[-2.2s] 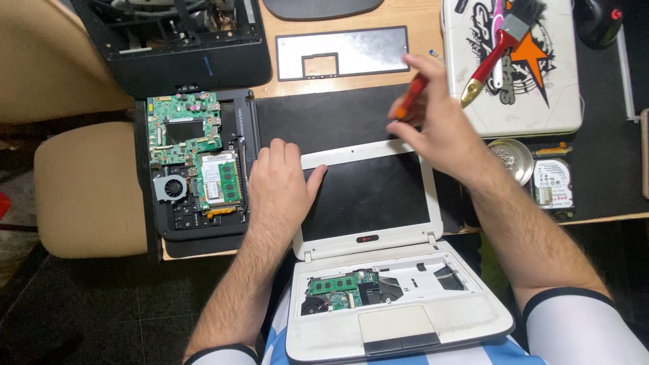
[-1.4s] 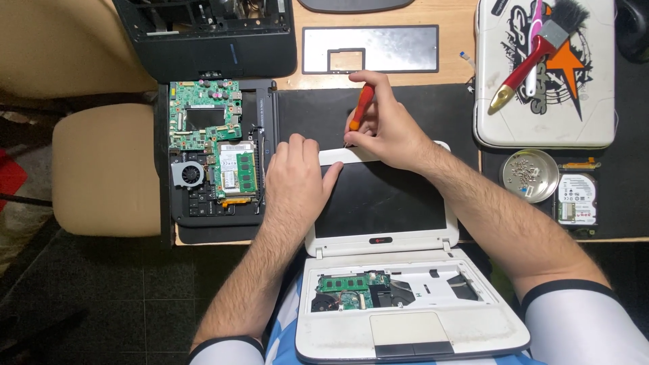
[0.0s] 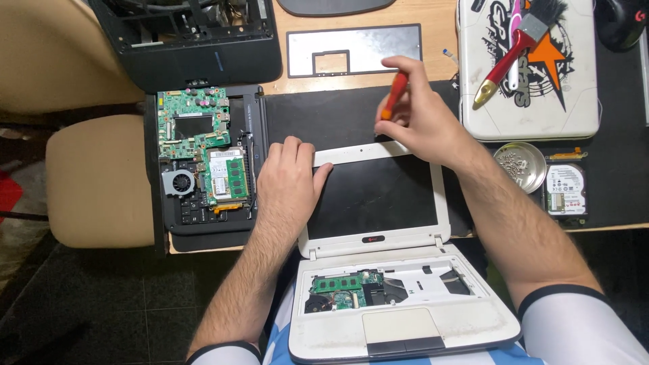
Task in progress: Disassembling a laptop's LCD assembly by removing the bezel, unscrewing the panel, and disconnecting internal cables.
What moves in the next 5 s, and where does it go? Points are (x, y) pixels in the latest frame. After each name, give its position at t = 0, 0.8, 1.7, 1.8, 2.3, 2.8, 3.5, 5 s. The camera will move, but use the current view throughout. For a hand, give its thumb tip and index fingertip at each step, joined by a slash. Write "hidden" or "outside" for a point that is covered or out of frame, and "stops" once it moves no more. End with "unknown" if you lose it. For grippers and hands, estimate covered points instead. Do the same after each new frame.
red and orange screwdriver: (392, 99) (405, 102) (405, 117) (401, 119) (404, 98) (396, 105) stops
left hand: (329, 165)/(309, 155) (328, 165)/(309, 154) (328, 163)/(310, 153) (329, 164)/(309, 152) (329, 165)/(310, 155) (337, 167)/(309, 149) (341, 167)/(311, 152) (317, 213)/(301, 197)
right hand: (377, 127)/(382, 65) (389, 131)/(396, 72) (393, 133)/(403, 92) (392, 136)/(397, 98) (392, 116)/(400, 46) (375, 149)/(377, 135) (392, 163)/(418, 140) (439, 208)/(451, 177)

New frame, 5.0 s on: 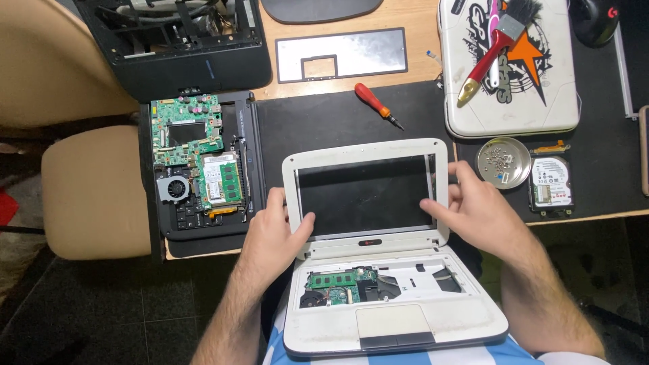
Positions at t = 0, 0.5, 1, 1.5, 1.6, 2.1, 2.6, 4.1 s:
red and orange screwdriver: (376, 105) (376, 105) (376, 105) (376, 105) (376, 105) (376, 105) (387, 108) (491, 138)
white laptop screen bezel: (366, 198) (373, 182) (362, 157) (360, 74) (363, 60) (361, 61) (352, 62) (349, 70)
left hand: (310, 214)/(293, 200) (299, 221)/(302, 205) (286, 205)/(290, 187) (298, 140)/(280, 100) (300, 124)/(278, 80) (298, 105)/(288, 69) (301, 110)/(292, 91) (303, 207)/(307, 199)
right hand: (427, 204)/(439, 175) (449, 207)/(447, 178) (443, 208)/(438, 172) (439, 119)/(455, 76) (442, 101)/(454, 61) (427, 102)/(430, 76) (397, 133)/(407, 127) (466, 142)/(477, 132)

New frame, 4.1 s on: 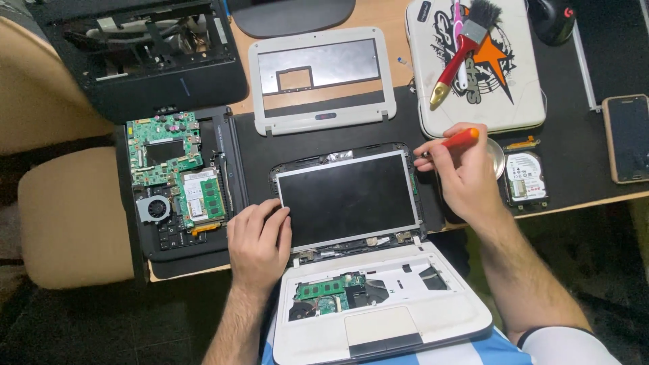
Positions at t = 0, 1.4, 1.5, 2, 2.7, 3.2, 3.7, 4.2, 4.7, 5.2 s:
red and orange screwdriver: (451, 142) (431, 142) (431, 141) (430, 143) (427, 148) (426, 145) (422, 141) (423, 143) (422, 140) (435, 137)
right hand: (438, 144)/(447, 134) (422, 151)/(432, 128) (421, 152)/(431, 124) (433, 139)/(440, 93) (438, 131)/(442, 125) (431, 134)/(432, 129) (439, 125)/(420, 125) (442, 124)/(425, 123) (414, 138)/(421, 128) (442, 128)/(433, 120)

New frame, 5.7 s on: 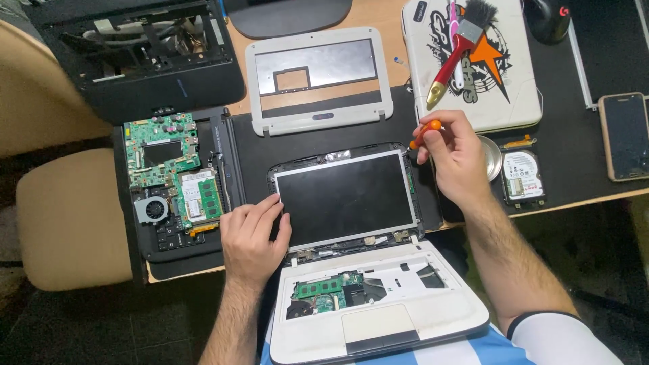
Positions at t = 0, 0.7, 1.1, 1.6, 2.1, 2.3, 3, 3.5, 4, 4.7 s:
red and orange screwdriver: (424, 135) (423, 136) (423, 136) (423, 135) (421, 136) (423, 140) (437, 131) (429, 136) (423, 138) (417, 137)
left hand: (285, 212)/(282, 207) (286, 214)/(282, 207) (286, 213)/(283, 206) (285, 213)/(282, 206) (286, 213)/(282, 206) (286, 212)/(282, 206) (285, 212)/(282, 207) (351, 206)/(347, 184) (398, 205)/(397, 167) (400, 206)/(398, 168)
right hand: (431, 129)/(424, 120) (432, 129)/(425, 121) (431, 129)/(424, 121) (432, 128)/(425, 120) (437, 130)/(417, 116) (428, 135)/(429, 126) (437, 127)/(434, 119) (426, 133)/(425, 125) (429, 134)/(421, 121) (414, 137)/(417, 125)

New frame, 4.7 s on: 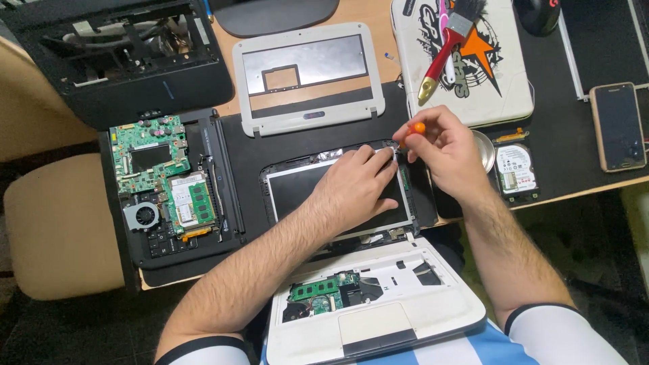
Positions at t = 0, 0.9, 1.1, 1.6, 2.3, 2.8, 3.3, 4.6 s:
red and orange screwdriver: (411, 135) (485, 127) (512, 130) (505, 120) (258, 150) (260, 154) (259, 157) (245, 174)
left hand: (396, 204)/(392, 166) (390, 205)/(390, 168) (380, 210)/(384, 169) (279, 227)/(276, 227) (275, 218)/(272, 199) (274, 217)/(272, 197) (273, 217)/(272, 198) (274, 217)/(272, 205)
right hand: (408, 135)/(410, 122) (487, 122)/(491, 113) (485, 138)/(491, 133) (477, 124)/(478, 131) (253, 168)/(247, 139) (256, 170)/(248, 141) (257, 174)/(247, 142) (239, 169)/(224, 158)

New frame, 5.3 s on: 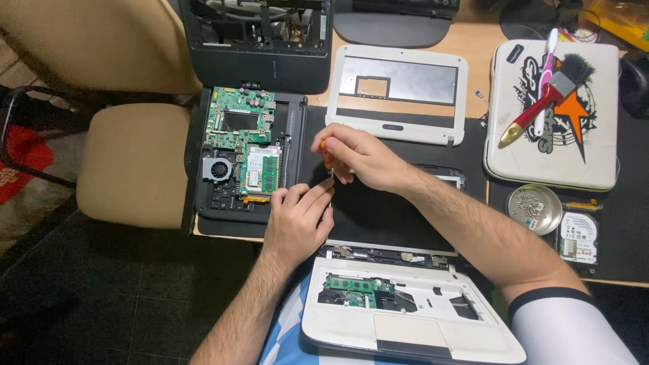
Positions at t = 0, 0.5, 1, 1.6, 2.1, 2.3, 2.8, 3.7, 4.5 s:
right hand: (328, 138)/(318, 151) (329, 141)/(309, 144) (322, 152)/(323, 143) (330, 136)/(309, 142) (317, 156)/(316, 144) (328, 144)/(311, 125) (330, 144)/(313, 129) (332, 148)/(311, 141) (329, 142)/(313, 154)

